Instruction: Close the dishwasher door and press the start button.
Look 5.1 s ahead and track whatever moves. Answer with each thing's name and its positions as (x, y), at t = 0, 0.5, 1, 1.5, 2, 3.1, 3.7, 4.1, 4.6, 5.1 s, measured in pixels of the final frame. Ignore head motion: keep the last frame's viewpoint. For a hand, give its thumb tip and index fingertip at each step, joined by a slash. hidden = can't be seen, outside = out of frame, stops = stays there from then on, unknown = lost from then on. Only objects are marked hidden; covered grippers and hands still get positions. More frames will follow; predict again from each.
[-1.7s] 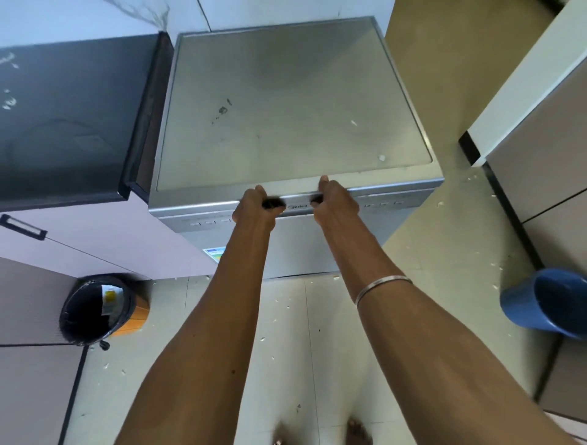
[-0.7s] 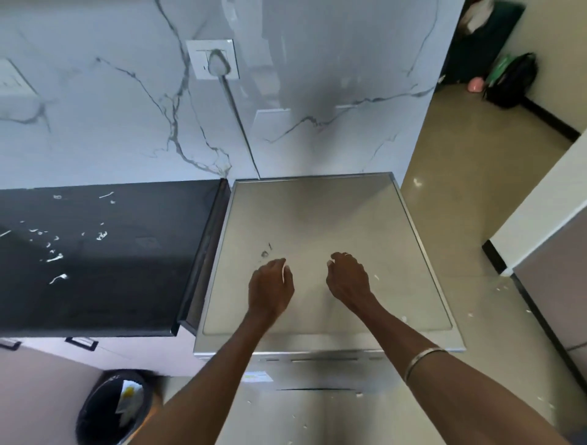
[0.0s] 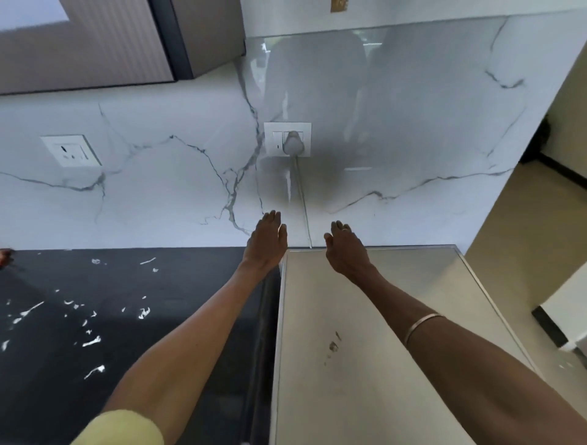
left hand: (282, 225)/(276, 211) (258, 187)/(251, 165) (256, 196)/(251, 174) (276, 245)/(271, 220) (302, 387)/(293, 354) outside outside outside outside outside
right hand: (330, 236)/(334, 229) (283, 172)/(281, 144) (290, 187)/(279, 148) (318, 244)/(311, 216) (353, 379)/(344, 349) outside outside outside outside outside

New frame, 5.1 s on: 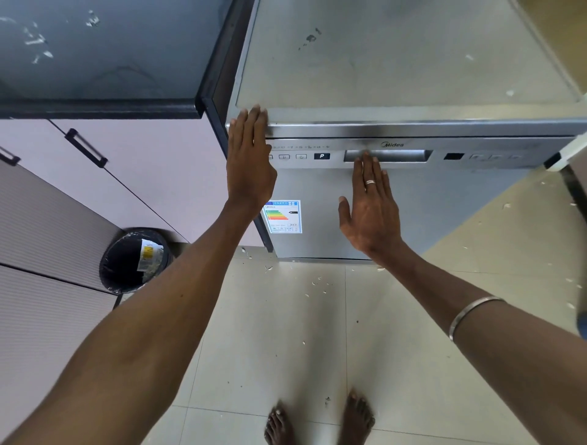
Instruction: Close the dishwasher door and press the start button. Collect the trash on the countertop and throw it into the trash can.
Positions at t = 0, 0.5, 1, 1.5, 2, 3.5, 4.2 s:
left hand: (262, 148)/(259, 113) (278, 148)/(267, 113) (195, 12)/outside outside outside outside outside
right hand: (346, 197)/(364, 161) (358, 140)/(379, 97) outside outside outside outside outside

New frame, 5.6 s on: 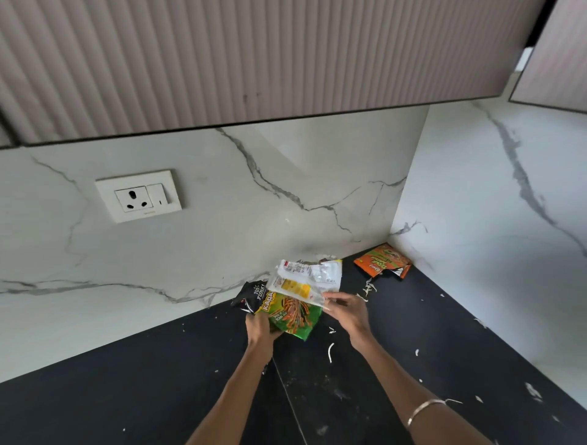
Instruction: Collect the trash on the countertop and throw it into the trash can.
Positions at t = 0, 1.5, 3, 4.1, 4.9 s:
green and black noodle packet: (284, 310) (288, 314) (321, 371) outside outside
white and yellow plastic packet: (305, 280) (283, 296) (291, 311) outside outside
torn orange snack packet: (383, 261) (383, 260) (328, 346) outside outside
left hand: (270, 320)/(273, 310) (282, 299)/(276, 295) (297, 356)/(297, 344) outside outside
right hand: (323, 306)/(324, 297) (380, 279)/(377, 274) (338, 318)/(344, 299) outside outside

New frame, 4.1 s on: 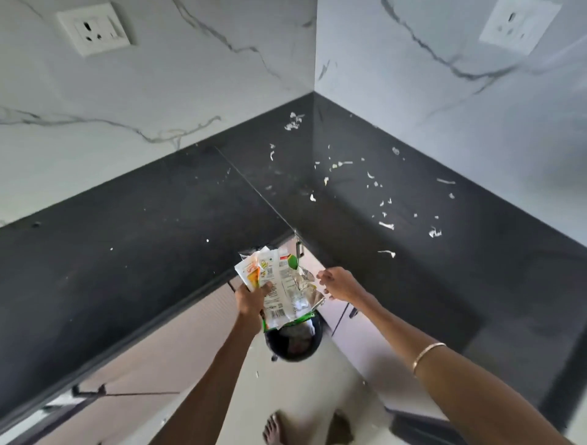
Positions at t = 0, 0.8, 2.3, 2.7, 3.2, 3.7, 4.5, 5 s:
green and black noodle packet: (289, 314) (285, 339) hidden (295, 317) (295, 317) (295, 317) (295, 317) hidden
white and yellow plastic packet: (259, 273) (277, 322) hidden (307, 322) (307, 322) (307, 322) hidden hidden
torn orange snack packet: (292, 289) (295, 327) hidden (291, 334) (291, 334) (291, 334) hidden hidden
left hand: (272, 288)/(267, 282) (290, 327)/(284, 325) (279, 312)/(279, 303) (279, 278)/(277, 265) (275, 231)/(272, 219) (263, 189)/(254, 183) (304, 160)/(287, 152) (273, 143)/(260, 139)
right hand: (322, 275)/(322, 286) (313, 328)/(310, 319) (290, 307)/(296, 296) (297, 271)/(302, 265) (323, 234)/(330, 223) (325, 200)/(328, 188) (332, 188)/(339, 177) (309, 168)/(324, 161)

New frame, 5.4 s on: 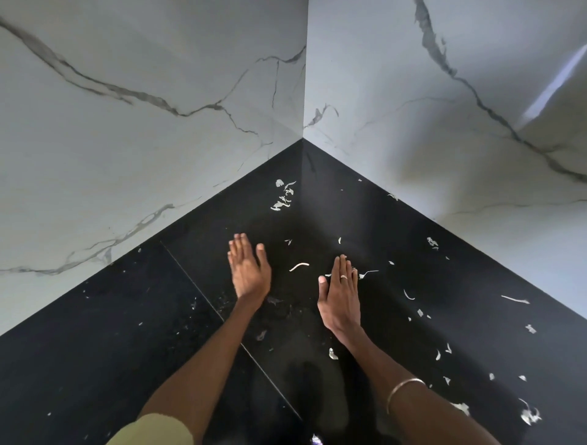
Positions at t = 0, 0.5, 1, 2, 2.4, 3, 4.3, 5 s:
white peel scraps: (283, 195) (285, 193) (299, 195) (328, 191) (328, 191) (328, 191) (328, 191) (332, 237)
left hand: (257, 246)/(241, 237) (277, 207)/(269, 196) (278, 178)/(271, 169) (376, 199)/(382, 194) (387, 198)/(393, 192) (366, 197)/(374, 189) (311, 232)/(313, 220) (315, 230)/(318, 222)
right hand: (325, 276)/(340, 259) (318, 260)/(336, 245) (321, 234)/(336, 223) (322, 234)/(338, 221) (323, 234)/(337, 220) (322, 234)/(338, 220) (380, 219)/(390, 205) (333, 256)/(330, 236)

